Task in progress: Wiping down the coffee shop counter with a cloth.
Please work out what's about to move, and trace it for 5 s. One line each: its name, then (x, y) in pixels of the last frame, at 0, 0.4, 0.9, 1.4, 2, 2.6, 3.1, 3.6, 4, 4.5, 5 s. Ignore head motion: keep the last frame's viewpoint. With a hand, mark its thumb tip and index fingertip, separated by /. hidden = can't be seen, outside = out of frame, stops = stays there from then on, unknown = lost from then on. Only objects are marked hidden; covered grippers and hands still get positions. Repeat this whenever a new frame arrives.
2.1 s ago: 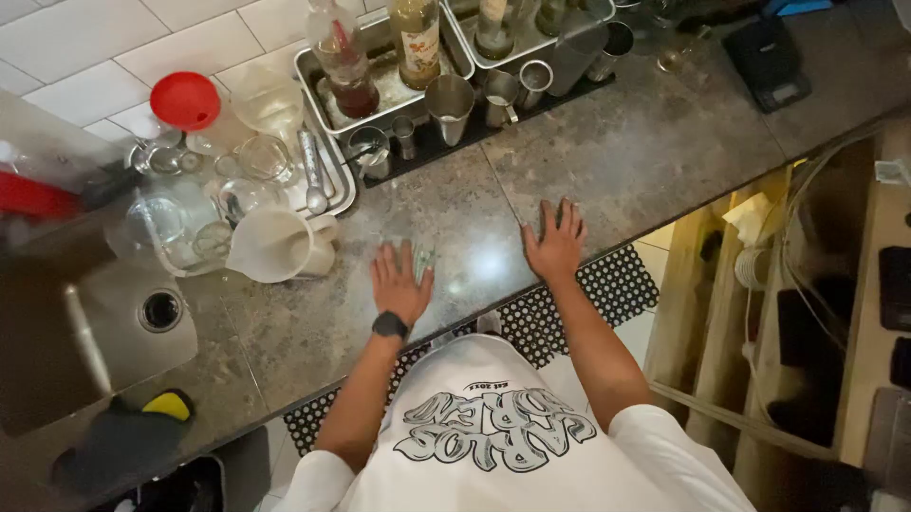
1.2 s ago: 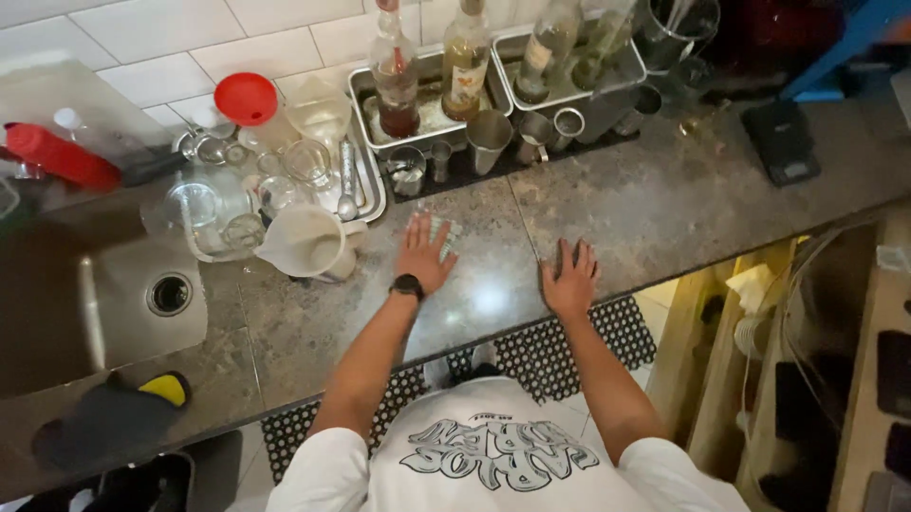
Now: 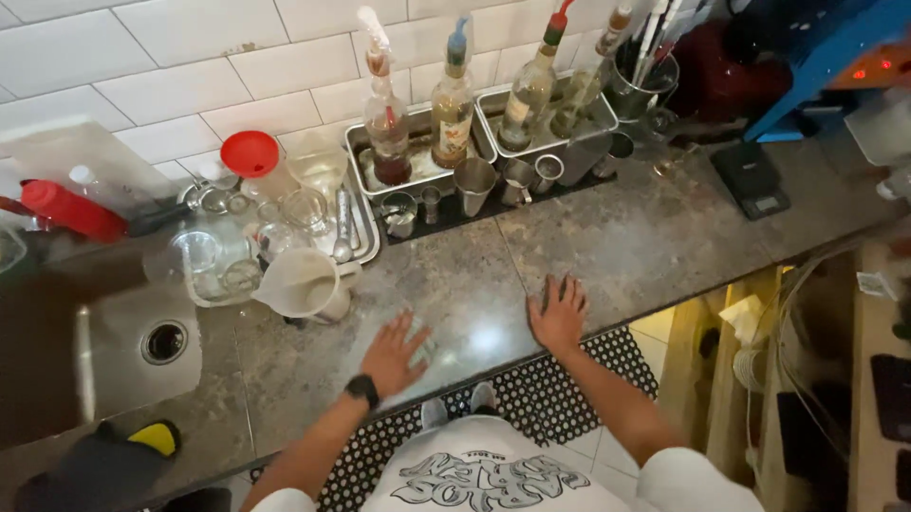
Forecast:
small pale green cloth: (410, 346) (432, 321) (423, 288) (410, 308) (423, 335) (442, 351) (445, 299) (468, 329) (518, 277) (545, 283) (566, 302)
left hand: (426, 363)/(430, 326) (449, 337)/(451, 304) (444, 299)/(436, 271) (434, 319)/(430, 288) (436, 348)/(438, 315) (455, 373)/(458, 336) (470, 304)/(460, 280) (425, 324)/(420, 300) (431, 316)/(420, 292) (437, 316)/(423, 289) (440, 318)/(426, 292)
right hand: (531, 298)/(550, 276) (534, 298)/(552, 276) (533, 298)/(551, 278) (534, 298)/(551, 277) (533, 299)/(551, 277) (530, 300)/(550, 276) (535, 296)/(552, 276) (454, 357)/(463, 316) (488, 297)/(496, 273) (511, 296)/(531, 272) (543, 316)/(556, 291)

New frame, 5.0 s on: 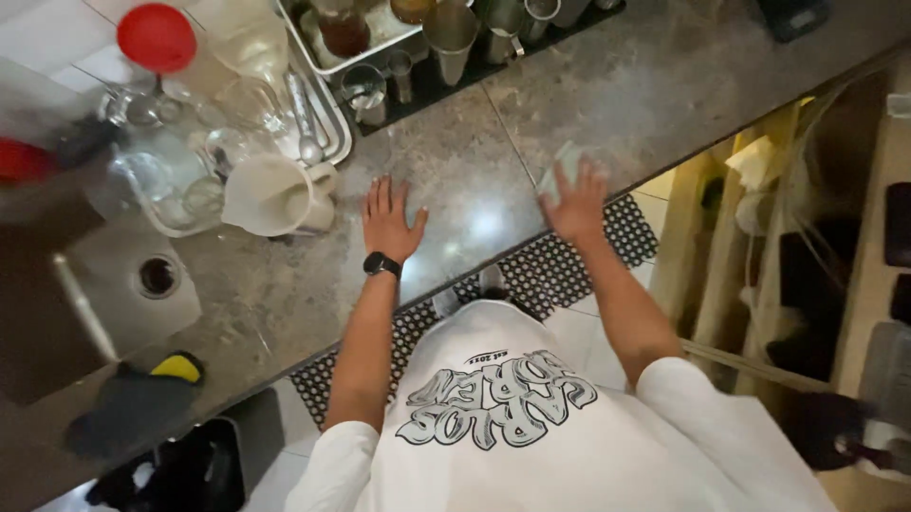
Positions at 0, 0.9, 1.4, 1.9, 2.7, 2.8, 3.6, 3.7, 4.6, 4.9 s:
small pale green cloth: (567, 174) (607, 140) (616, 123) (548, 162) (623, 124) (601, 125) (548, 120) (520, 168) (570, 163) (653, 101)
left hand: (426, 210)/(406, 183) (454, 183)/(445, 158) (484, 189)/(470, 150) (489, 194)/(473, 150) (486, 194)/(471, 153) (484, 195)/(468, 153) (476, 187)/(468, 155) (473, 186)/(468, 156) (472, 185)/(464, 153) (468, 186)/(458, 154)
right hand: (541, 193)/(555, 162) (566, 167)/(582, 133) (593, 145)/(605, 111) (528, 201)/(524, 168) (597, 149)/(609, 117) (573, 150)/(588, 115) (525, 156)/(533, 116) (506, 202)/(501, 159) (545, 195)/(559, 154) (626, 114)/(658, 76)

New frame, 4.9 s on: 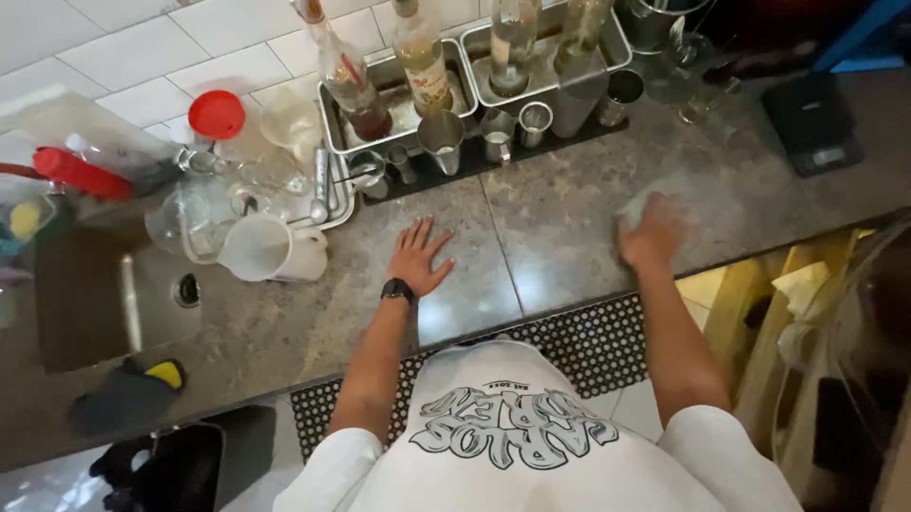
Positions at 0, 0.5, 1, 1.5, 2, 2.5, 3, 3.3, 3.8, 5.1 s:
small pale green cloth: (649, 213) (628, 228) (516, 282) (544, 227) (588, 232) (587, 245) (580, 258) (559, 227) (594, 214) (676, 219)
left hand: (454, 262)/(451, 232) (451, 260)/(436, 229) (454, 261)/(434, 231) (453, 262)/(433, 230) (446, 257)/(439, 238) (458, 270)/(455, 243) stops
right hand: (620, 220)/(656, 190) (600, 244)/(624, 211) (502, 310)/(501, 269) (515, 243)/(537, 211) (554, 243)/(585, 220) (560, 265)/(577, 231) (547, 283)/(553, 245) (526, 251)/(546, 217) (564, 230)/(587, 200) (651, 224)/(682, 202)

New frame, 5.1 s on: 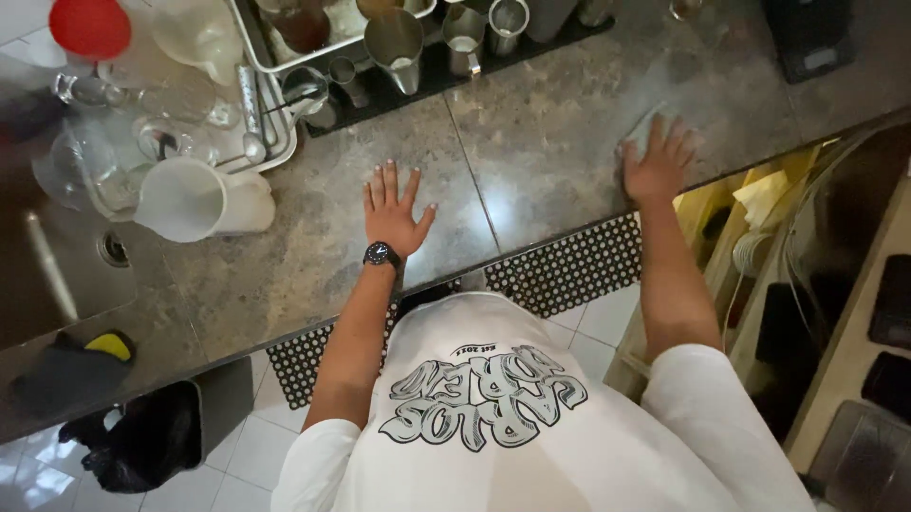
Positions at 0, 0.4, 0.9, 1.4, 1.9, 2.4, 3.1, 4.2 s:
small pale green cloth: (652, 137) (472, 201) (634, 127) (487, 210) (575, 140) (555, 191) (500, 209) (452, 155)
left hand: (435, 206)/(417, 169) (433, 211)/(418, 172) (432, 207)/(415, 171) (433, 206)/(419, 171) (432, 207)/(418, 172) (412, 207)/(384, 169) (382, 216)/(361, 178) (360, 221)/(340, 185)
right hand: (626, 143)/(659, 117) (450, 235)/(453, 192) (602, 137)/(640, 107) (465, 243)/(464, 203) (536, 167)/(562, 130) (513, 223)/(523, 180) (474, 236)/(480, 195) (420, 173)/(441, 140)

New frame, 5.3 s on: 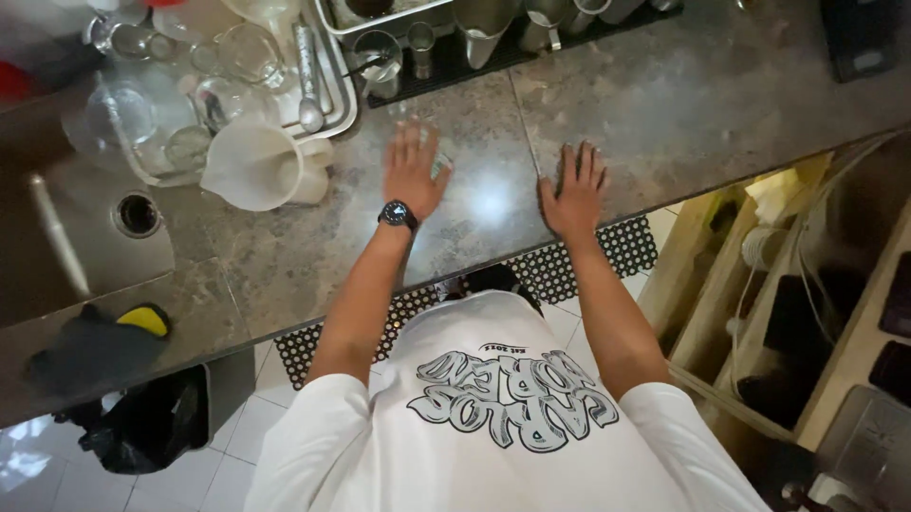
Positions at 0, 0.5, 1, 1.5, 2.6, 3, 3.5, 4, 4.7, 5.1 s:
small pale green cloth: (421, 151) (408, 147) (422, 207) (480, 226) (603, 161) (674, 129) (750, 67) (704, 103) (677, 154) (722, 139)
left hand: (450, 162)/(435, 124) (439, 163)/(426, 122) (446, 213)/(440, 173) (493, 243)/(500, 201) (512, 168)/(502, 132) (514, 173)/(497, 133) (521, 173)/(506, 135) (523, 175)/(500, 137) (522, 173)/(504, 134) (528, 172)/(507, 133)
right hand: (542, 180)/(566, 146) (541, 177)/(567, 146) (543, 178)/(568, 148) (546, 180)/(565, 149) (575, 190)/(583, 152) (641, 132)/(674, 107) (715, 81)/(740, 47) (675, 116)/(689, 85) (669, 157)/(655, 129) (688, 145)/(693, 128)

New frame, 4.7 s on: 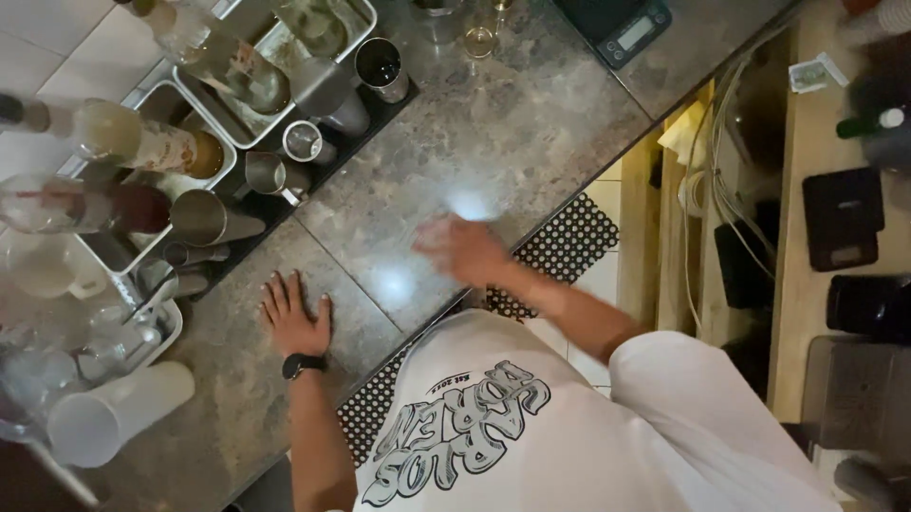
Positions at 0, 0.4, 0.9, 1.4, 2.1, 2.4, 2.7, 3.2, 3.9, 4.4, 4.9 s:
small pale green cloth: (441, 236) (514, 176) (606, 116) (416, 288) (378, 297) (485, 209) (383, 269) (492, 182) (562, 128) (529, 191) (499, 215)
left hand: (329, 297)/(295, 273) (332, 296)/(297, 271) (332, 298)/(298, 272) (328, 300)/(293, 274) (314, 306)/(281, 281) (312, 305)/(281, 279) (317, 302)/(283, 279) (315, 303)/(282, 279) (327, 301)/(292, 275) (386, 268)/(346, 252) (408, 249)/(385, 227)
right hand: (428, 247)/(412, 220) (482, 197)/(486, 173) (569, 133)/(576, 97) (408, 320)/(388, 301) (378, 333)/(350, 321) (464, 225)/(464, 193) (369, 289)/(367, 270) (469, 196)/(481, 163) (530, 144)/(550, 104) (523, 214)/(514, 203) (496, 243)/(474, 216)

